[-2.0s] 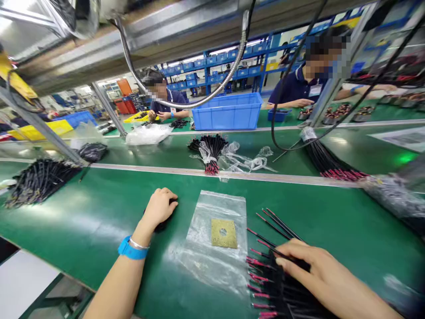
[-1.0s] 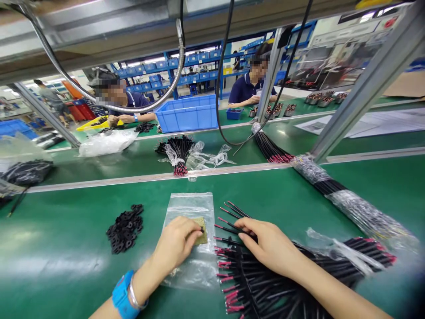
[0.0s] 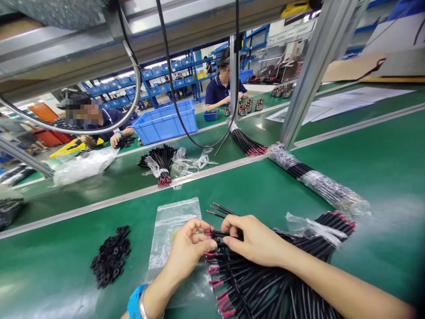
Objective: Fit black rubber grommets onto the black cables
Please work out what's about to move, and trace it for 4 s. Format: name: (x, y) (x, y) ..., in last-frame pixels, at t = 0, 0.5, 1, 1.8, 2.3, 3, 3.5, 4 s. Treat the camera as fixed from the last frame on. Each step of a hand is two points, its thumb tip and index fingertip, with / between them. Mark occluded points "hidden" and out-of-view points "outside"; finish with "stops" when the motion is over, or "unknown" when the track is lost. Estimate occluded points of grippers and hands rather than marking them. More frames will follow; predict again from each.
fanned bundle of black cables with red tips: (272, 273) (273, 275) (272, 273) (261, 268) (249, 265) (258, 277) (268, 273) (277, 274)
black rubber grommet: hidden hidden hidden hidden hidden (136, 234) (157, 234) (190, 234)
left hand: (218, 243)/(209, 229) (228, 245)/(221, 239) (229, 248)/(226, 235) (125, 233)/(127, 228) (125, 238)/(129, 231) (133, 233)/(137, 231) (154, 235)/(158, 231) (186, 239)/(190, 239)
right hand: (227, 238)/(225, 238) (227, 236)/(229, 245) (227, 237)/(230, 244) (229, 232)/(233, 238) (228, 228)/(224, 224) (228, 229)/(226, 231) stops

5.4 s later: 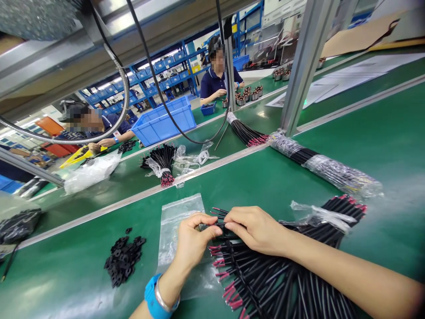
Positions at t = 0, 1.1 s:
black rubber grommet: (220, 223) (219, 235)
left hand: (221, 228)/(216, 222) (214, 229)/(223, 229)
right hand: (228, 222)/(227, 230) (235, 222)/(233, 215)

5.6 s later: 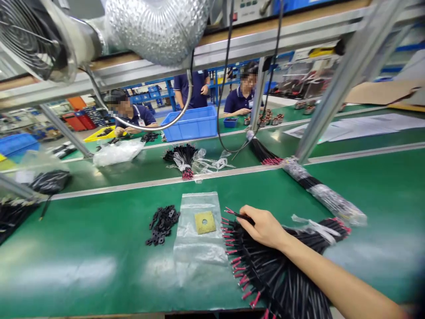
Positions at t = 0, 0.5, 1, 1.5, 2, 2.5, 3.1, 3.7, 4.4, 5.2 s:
fanned bundle of black cables with red tips: (279, 259) (273, 254) (277, 253) (280, 252) (277, 248) (278, 248) (277, 249) (277, 253) (274, 254) (273, 254)
black rubber grommet: hidden hidden (205, 216) (218, 219) (227, 215) (242, 220) (240, 222) (242, 223) (240, 223) hidden
right hand: (240, 218)/(242, 220) (243, 218)/(242, 218) (243, 218)/(244, 222) (245, 219)/(243, 221) (245, 221)/(245, 226) (251, 222)/(254, 225) (248, 222)/(249, 226) (246, 222)/(253, 227) (244, 226)/(251, 229) (241, 220)/(238, 218)

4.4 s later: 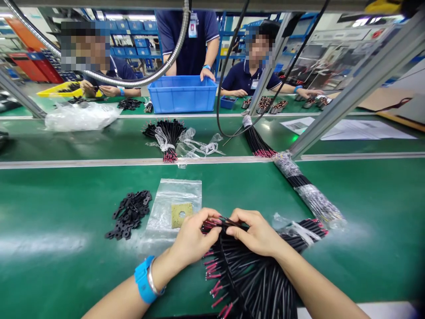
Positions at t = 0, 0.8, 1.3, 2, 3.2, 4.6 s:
fanned bundle of black cables with red tips: (258, 266) (254, 261) (251, 254) (261, 260) (266, 263) (263, 258)
black rubber grommet: hidden hidden hidden (191, 205) (211, 214) (223, 222)
left hand: (216, 228)/(220, 218) (194, 231)/(208, 227) (151, 197)/(152, 197) (188, 209)/(190, 209) (212, 220)/(205, 211) (217, 222)/(219, 209)
right hand: (227, 228)/(234, 231) (223, 219)/(220, 216) (224, 220)/(221, 218) (230, 214)/(232, 219) (232, 223)/(229, 224) (229, 222)/(233, 229)

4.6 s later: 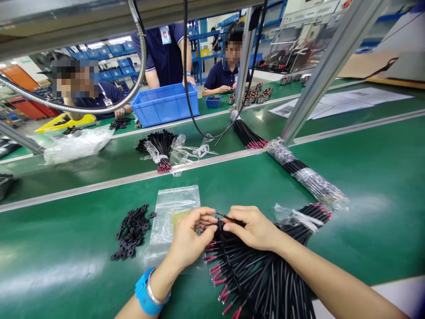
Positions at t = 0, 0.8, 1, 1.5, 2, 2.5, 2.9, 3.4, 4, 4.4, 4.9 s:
fanned bundle of black cables with red tips: (262, 257) (259, 257) (258, 258) (254, 256) (260, 253) (263, 257) (263, 256) (260, 257) (264, 260) stops
black rubber grommet: hidden hidden hidden (151, 215) (185, 212) (188, 223) (189, 219) (200, 216) (213, 221) (216, 221) (217, 224)
left hand: (213, 227)/(214, 213) (156, 219)/(160, 217) (151, 218)/(156, 214) (148, 218)/(154, 215) (179, 212)/(183, 212) (184, 222)/(188, 227) (186, 222)/(189, 220) (199, 218)/(199, 222) (215, 230)/(205, 221) (213, 228)/(209, 216) (219, 232)/(212, 228)
right hand: (224, 225)/(231, 231) (222, 224)/(221, 228) (222, 226)/(221, 229) (222, 216)/(221, 220) (226, 211)/(223, 214) (228, 219)/(227, 218) (228, 220)/(227, 220) (226, 224)/(223, 227) (228, 228)/(223, 227) (230, 225)/(226, 226) (231, 227)/(227, 230)

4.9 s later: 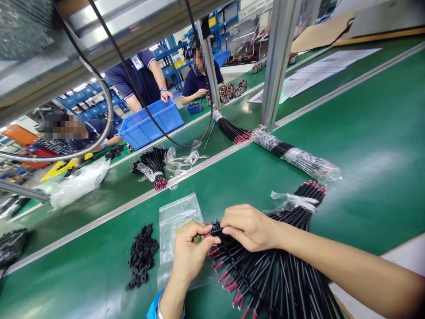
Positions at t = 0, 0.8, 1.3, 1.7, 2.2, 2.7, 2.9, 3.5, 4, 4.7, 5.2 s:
fanned bundle of black cables with red tips: (266, 255) (267, 257) (263, 258) (259, 258) (260, 259) (258, 257) (259, 259) (285, 258) (297, 218) (308, 179) (249, 244)
left hand: (218, 237)/(212, 234) (229, 240)/(220, 239) (226, 238)/(219, 237) (213, 240)/(207, 223) (211, 235)/(205, 224) (191, 228)/(191, 226) (190, 229)/(191, 228) (186, 230)/(186, 229) (185, 230)/(183, 227) (183, 229)/(181, 222) (244, 282)/(256, 254)
right hand: (226, 230)/(225, 234) (225, 232)/(226, 239) (223, 232)/(226, 239) (223, 230)/(224, 235) (223, 230)/(226, 237) (222, 231)/(223, 236) (229, 233)/(222, 224) (323, 269)/(281, 235) (336, 251)/(324, 219) (317, 209)/(333, 182) (276, 279)/(274, 237)

